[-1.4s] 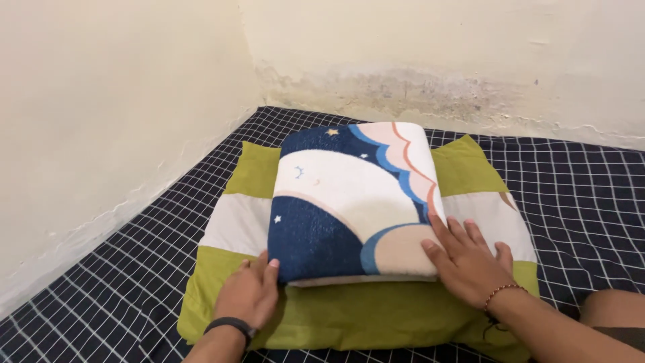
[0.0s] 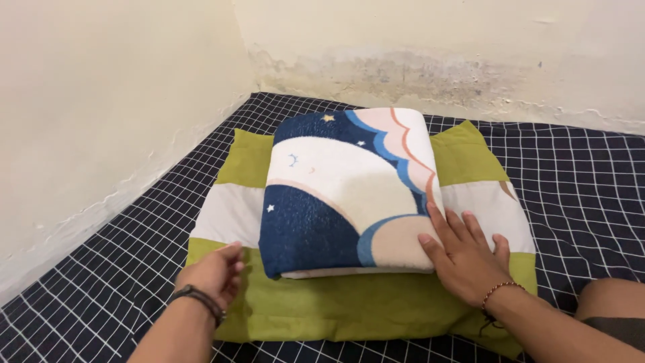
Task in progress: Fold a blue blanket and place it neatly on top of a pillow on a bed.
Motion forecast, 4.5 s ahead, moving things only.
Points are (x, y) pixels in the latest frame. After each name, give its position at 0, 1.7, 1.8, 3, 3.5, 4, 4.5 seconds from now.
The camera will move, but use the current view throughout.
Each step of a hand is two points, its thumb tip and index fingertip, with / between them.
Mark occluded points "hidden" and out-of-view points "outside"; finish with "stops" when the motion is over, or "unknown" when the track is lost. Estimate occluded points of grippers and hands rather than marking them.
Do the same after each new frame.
right hand: (426, 241)/(431, 205) (357, 213)/(363, 179) (356, 213)/(363, 180) (422, 197)/(447, 182) (413, 214)/(453, 202) (374, 197)/(380, 165) (367, 153)/(367, 132)

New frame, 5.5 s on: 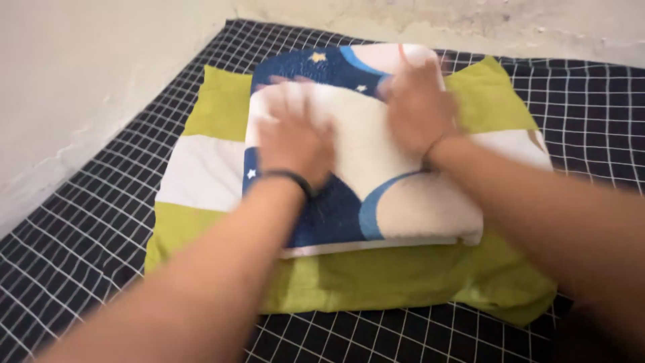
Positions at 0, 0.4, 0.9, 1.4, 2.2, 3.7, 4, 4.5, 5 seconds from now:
folded blue moon-print blanket: (357, 147) (349, 136) (346, 124) (350, 130) (349, 75) (355, 118) (356, 122) (357, 136) (352, 144)
left hand: (324, 123)/(298, 90) (304, 164)/(280, 121) (263, 217)/(294, 172) (253, 184)/(260, 185) (239, 67)/(261, 84) (206, 170)/(283, 155) (183, 169)/(275, 152) (255, 155)/(241, 144) (319, 169)/(296, 123)
right hand: (392, 96)/(397, 87) (420, 135)/(422, 105) (446, 204)/(405, 153) (456, 162)/(450, 167) (465, 46)/(441, 84) (524, 129)/(434, 129) (532, 123)/(444, 130) (472, 146)/(463, 144) (402, 173)/(412, 126)

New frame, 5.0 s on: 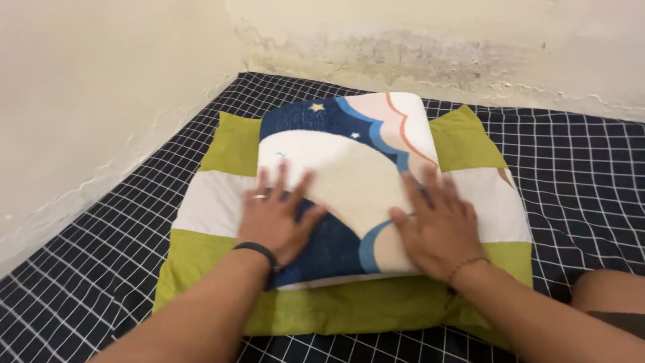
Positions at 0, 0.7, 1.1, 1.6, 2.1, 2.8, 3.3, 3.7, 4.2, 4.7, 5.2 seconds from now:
folded blue moon-print blanket: (351, 188) (358, 192) (354, 195) (355, 190) (353, 190) (351, 200) (356, 196) (352, 194) (355, 193) (358, 194) (360, 200)
left hand: (321, 209)/(302, 169) (314, 179)/(286, 165) (338, 170)/(326, 136) (354, 143)/(342, 111) (282, 152)/(249, 148) (296, 198)/(253, 204) (334, 202)/(323, 165) (278, 214)/(253, 233) (293, 232)/(281, 226) (320, 206)/(297, 172) (290, 213)/(270, 188)
right hand: (393, 215)/(402, 175) (415, 179)/(438, 152) (380, 163)/(386, 136) (350, 134)/(350, 112) (426, 154)/(431, 145) (424, 187)/(443, 182) (388, 194)/(389, 164) (447, 208)/(463, 199) (422, 211)/(419, 219) (394, 190)/(410, 152) (438, 205)/(447, 181)

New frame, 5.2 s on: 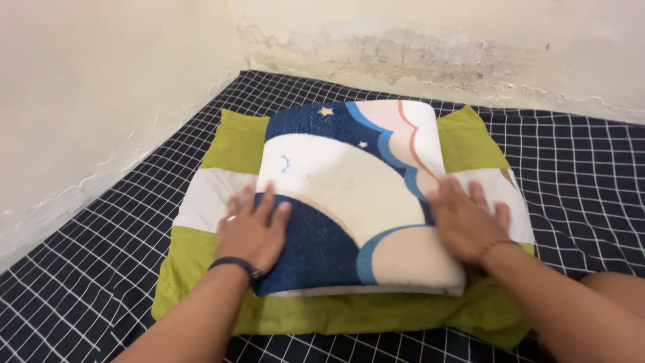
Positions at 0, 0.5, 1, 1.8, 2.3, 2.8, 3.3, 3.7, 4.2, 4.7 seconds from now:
folded blue moon-print blanket: (355, 196) (352, 191) (351, 184) (357, 195) (356, 185) (350, 194) (348, 196) (343, 169) (350, 192) (351, 189)
left hand: (285, 210)/(265, 185) (296, 238)/(293, 238) (301, 215)/(269, 189) (350, 181)/(335, 144) (329, 124)/(301, 102) (324, 147)/(286, 120) (282, 191)/(266, 210) (272, 167)/(271, 156) (283, 222)/(279, 234) (283, 230)/(258, 226)
right hand: (432, 200)/(442, 176) (417, 232)/(414, 225) (426, 208)/(450, 169) (364, 174)/(369, 141) (367, 124)/(380, 100) (384, 126)/(398, 112) (407, 183)/(428, 170) (408, 150)/(403, 154) (411, 198)/(406, 216) (440, 197)/(449, 200)

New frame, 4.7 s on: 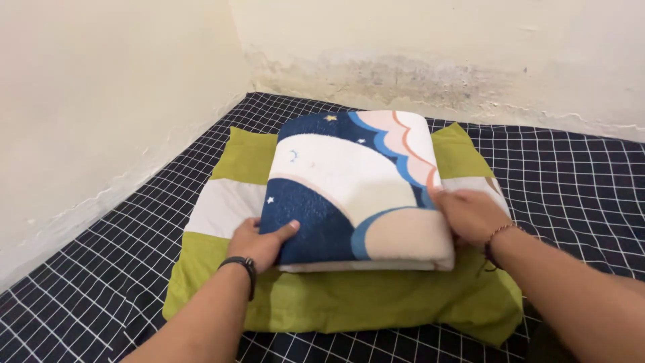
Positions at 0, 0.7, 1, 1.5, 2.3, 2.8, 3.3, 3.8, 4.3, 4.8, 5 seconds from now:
left hand: (292, 227)/(268, 225) (213, 240)/(179, 247) (213, 222)/(189, 240) (214, 239)/(182, 247) (271, 218)/(255, 194) (241, 227)/(234, 203) (240, 189)/(222, 167) (237, 145)/(221, 156) (256, 149)/(247, 128) (232, 196)/(211, 176) (238, 194)/(220, 179)
right hand: (434, 201)/(443, 207) (479, 236)/(498, 248) (478, 241)/(476, 255) (478, 247)/(526, 253) (430, 214)/(434, 191) (454, 204)/(453, 182) (438, 167)/(440, 153) (479, 136)/(488, 154) (456, 145)/(468, 145) (476, 174)/(483, 165) (455, 165)/(463, 164)

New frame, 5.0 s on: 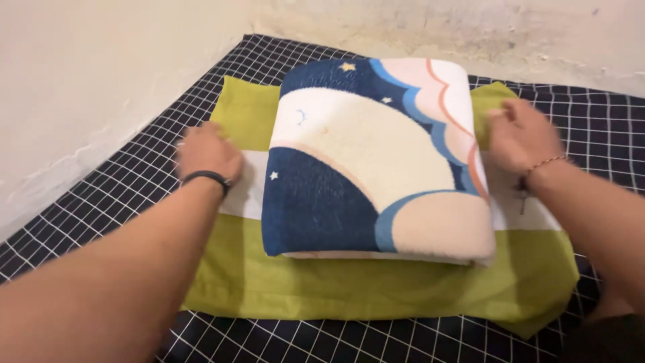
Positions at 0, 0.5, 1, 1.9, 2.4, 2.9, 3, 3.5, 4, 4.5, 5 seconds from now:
left hand: (239, 152)/(218, 136) (305, 172)/(294, 186) (290, 153)/(259, 135) (306, 188)/(282, 192) (299, 177)/(285, 184) (277, 185)/(261, 174) (318, 177)/(300, 145) (273, 203)/(254, 176) (273, 239)/(294, 186) (280, 199)/(265, 157) (334, 201)/(323, 156)
right hand: (491, 123)/(498, 121) (443, 155)/(451, 178) (454, 132)/(474, 109) (421, 178)/(459, 134) (438, 163)/(468, 138) (467, 165)/(478, 144) (437, 156)/(449, 126) (481, 195)/(492, 171) (462, 249)/(429, 199) (448, 202)/(453, 157) (439, 147)/(459, 130)

